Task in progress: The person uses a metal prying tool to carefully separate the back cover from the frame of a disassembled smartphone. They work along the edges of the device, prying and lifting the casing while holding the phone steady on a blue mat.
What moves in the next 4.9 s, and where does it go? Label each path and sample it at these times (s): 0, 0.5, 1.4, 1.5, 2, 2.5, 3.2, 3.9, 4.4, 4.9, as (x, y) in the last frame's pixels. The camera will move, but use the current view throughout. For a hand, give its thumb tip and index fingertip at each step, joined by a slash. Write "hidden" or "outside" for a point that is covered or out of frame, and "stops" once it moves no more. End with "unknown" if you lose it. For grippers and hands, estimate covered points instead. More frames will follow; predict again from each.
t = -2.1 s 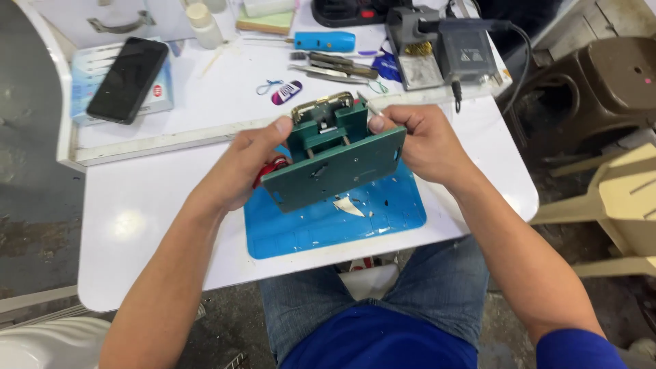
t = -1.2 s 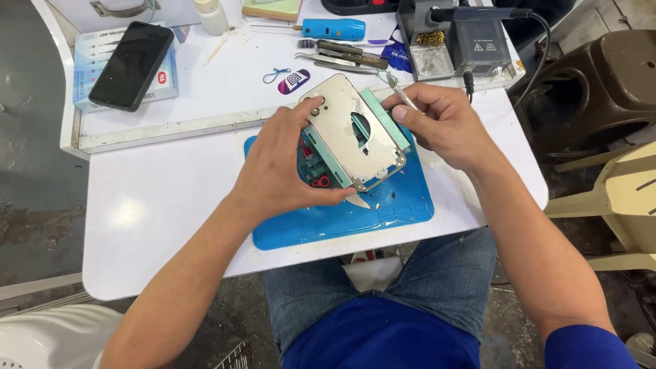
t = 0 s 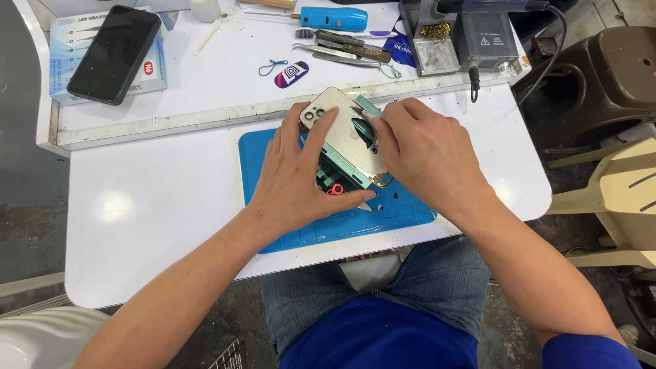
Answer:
green clamp fixture with gold smartphone: (343, 146) (341, 146) (341, 145) (342, 145) (348, 145) (348, 147) (357, 153) stops
thin metal prying tool: (371, 118) (368, 117) (372, 118) (370, 114) (391, 105) (388, 116) (419, 91) (425, 96) hidden hidden
left hand: (372, 195)/(337, 109) (371, 193)/(334, 119) (370, 194)/(334, 121) (370, 193)/(334, 121) (371, 195)/(335, 122) (374, 196)/(338, 124) (321, 289)/(336, 275) (313, 271)/(318, 263) (289, 259)/(300, 256) (331, 311)/(319, 267)
right hand: (377, 121)/(393, 129) (373, 121)/(394, 131) (380, 115)/(387, 117) (379, 111)/(385, 113) (391, 106)/(391, 102) (388, 112)/(389, 114) (427, 90)/(422, 98) (429, 93)/(424, 100) unknown

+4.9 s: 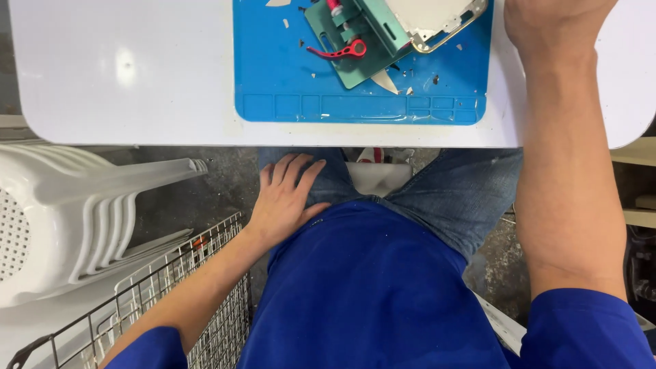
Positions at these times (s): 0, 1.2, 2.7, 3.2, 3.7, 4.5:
green clamp fixture with gold smartphone: (395, 23) (395, 23) outside stops
left hand: (327, 205)/(322, 159) (318, 179)/(325, 179) (407, 77)/outside (410, 66)/outside (410, 63)/outside (410, 70)/outside
right hand: outside/(528, 21) outside outside outside stops

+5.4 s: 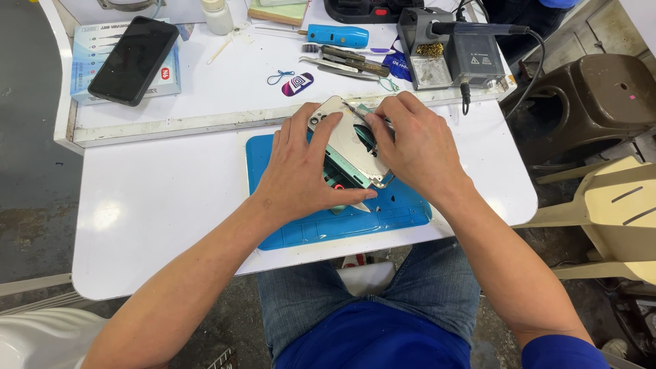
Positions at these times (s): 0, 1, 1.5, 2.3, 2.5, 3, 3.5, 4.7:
thin metal prying tool: (363, 118) (386, 119) (439, 115) (420, 120) (400, 126) (390, 125) (367, 123) (364, 121)
left hand: (374, 195)/(341, 114) (333, 107)/(327, 104) (296, 137)/(280, 151) (363, 193)/(335, 112) (368, 203)/(336, 121) (371, 195)/(332, 121) stops
right hand: (372, 117)/(382, 121) (392, 119)/(403, 122) (436, 114)/(433, 114) (425, 120)/(421, 114) (404, 127)/(401, 125) (392, 126)/(388, 122) (381, 126)/(385, 131) (373, 125)/(387, 130)

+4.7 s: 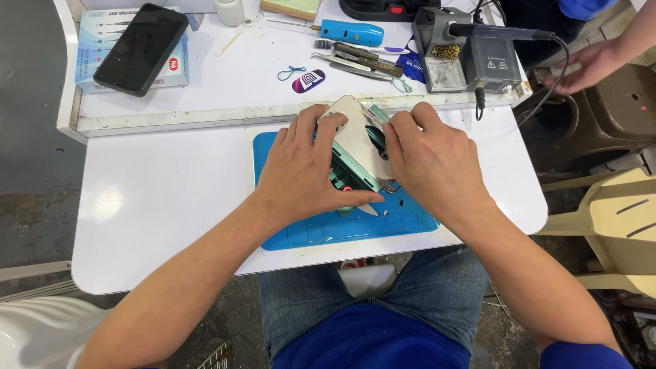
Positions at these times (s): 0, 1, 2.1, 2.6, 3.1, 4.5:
thin metal prying tool: (378, 122) (402, 104) (400, 104) (398, 101) (407, 107) (401, 106)
left hand: (379, 201)/(341, 120) (356, 199)/(356, 108) (358, 197)/(360, 107) (356, 198)/(350, 90) stops
right hand: (387, 127)/(402, 132) (410, 101)/(408, 102) (408, 100)/(407, 101) (401, 97)/(421, 114) (415, 107)/(420, 110) (407, 105)/(413, 106)

